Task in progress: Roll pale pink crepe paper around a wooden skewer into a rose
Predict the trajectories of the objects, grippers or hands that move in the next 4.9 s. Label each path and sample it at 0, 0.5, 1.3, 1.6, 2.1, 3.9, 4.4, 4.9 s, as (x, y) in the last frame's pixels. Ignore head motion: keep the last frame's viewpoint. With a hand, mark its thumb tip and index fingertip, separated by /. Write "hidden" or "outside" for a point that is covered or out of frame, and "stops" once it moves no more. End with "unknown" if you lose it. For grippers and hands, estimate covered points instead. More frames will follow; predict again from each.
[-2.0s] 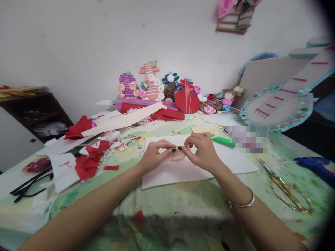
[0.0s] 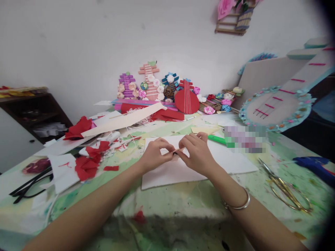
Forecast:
pale pink crepe paper: (175, 155) (169, 153) (172, 157) (170, 150) (171, 152) (172, 147) (169, 143) (171, 147)
wooden skewer: (183, 148) (184, 125) (184, 127) (176, 122) (175, 120) (178, 121) (176, 138) (178, 142)
left hand: (173, 154)/(176, 153) (171, 146)/(172, 145) (173, 150)/(175, 149) (171, 145)/(172, 144) (171, 144)/(172, 143) (172, 144)/(173, 143) (166, 143)/(169, 143) (164, 145)/(168, 147)
right hand: (179, 149)/(182, 149) (177, 147)/(178, 149) (178, 149)/(179, 152) (177, 147)/(179, 146) (175, 148)/(175, 151) unknown

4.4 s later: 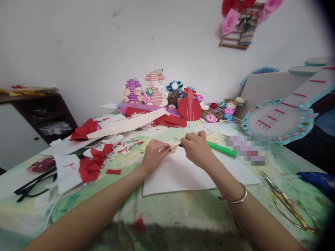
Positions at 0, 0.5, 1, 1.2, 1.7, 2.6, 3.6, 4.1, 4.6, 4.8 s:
pale pink crepe paper: (172, 149) (174, 154) (176, 155) (176, 155) (176, 156) (176, 157) (176, 156) (176, 156) (176, 152) (174, 149)
wooden skewer: (180, 145) (181, 150) (181, 152) (181, 152) (181, 151) (182, 152) (182, 152) (182, 152) (186, 150) (188, 148)
left hand: (169, 149)/(172, 150) (167, 151)/(171, 154) (169, 154)/(172, 156) (170, 154)/(171, 156) (169, 154)/(171, 156) (171, 154)/(171, 157) (171, 155)/(172, 157) (170, 155)/(172, 157) (175, 153)/(174, 148) (177, 153)/(174, 143)
right hand: (187, 143)/(186, 148) (187, 147)/(185, 152) (187, 149)/(185, 153) (187, 149)/(185, 153) (188, 150)/(185, 154) (186, 150)/(185, 155) (187, 150)/(185, 155) (187, 151)/(185, 155) (188, 149)/(186, 153) (189, 148)/(188, 151)

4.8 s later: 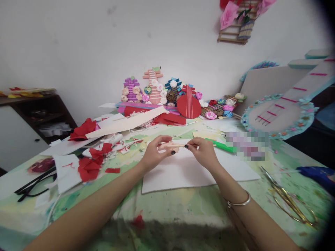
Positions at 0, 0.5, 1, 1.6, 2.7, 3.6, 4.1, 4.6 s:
pale pink crepe paper: (172, 146) (175, 146) (174, 151) (175, 155) (181, 162) stops
wooden skewer: (186, 146) (193, 144) (197, 132) (178, 140) (179, 140) (180, 139) (182, 136) (181, 136)
left hand: (175, 150)/(172, 141) (169, 143)/(167, 141) (169, 145)/(168, 142) (177, 151)/(176, 147) (179, 156)/(175, 153) (179, 156)/(176, 152) (179, 154)/(177, 153) (179, 153)/(175, 153)
right hand: (187, 145)/(187, 148) (189, 144)/(188, 148) (198, 138)/(197, 141) (175, 155)/(177, 151) (178, 154)/(179, 153) (179, 153)/(182, 153) (179, 151)/(183, 150) (179, 152)/(183, 150)

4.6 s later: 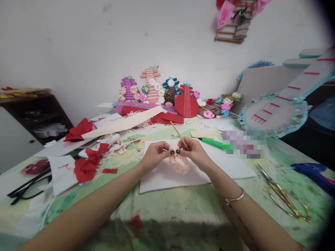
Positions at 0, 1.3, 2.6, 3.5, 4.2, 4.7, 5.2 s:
pale pink crepe paper: (179, 162) (174, 159) (174, 153) (174, 158) (175, 160) (175, 160) (173, 163)
wooden skewer: (178, 135) (175, 140) (183, 134) (178, 138) (175, 141) (175, 138) (179, 147)
left hand: (176, 152)/(173, 153) (173, 151)/(171, 151) (167, 153)/(168, 144) (177, 157)/(169, 151) (176, 156)/(169, 152) (176, 157)/(172, 154) (175, 151)/(172, 150)

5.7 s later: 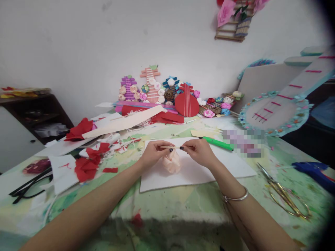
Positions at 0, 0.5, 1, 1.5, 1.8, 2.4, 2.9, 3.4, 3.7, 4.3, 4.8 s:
pale pink crepe paper: (171, 162) (171, 162) (170, 161) (171, 159) (172, 158) (173, 157) (173, 156) (173, 153) stops

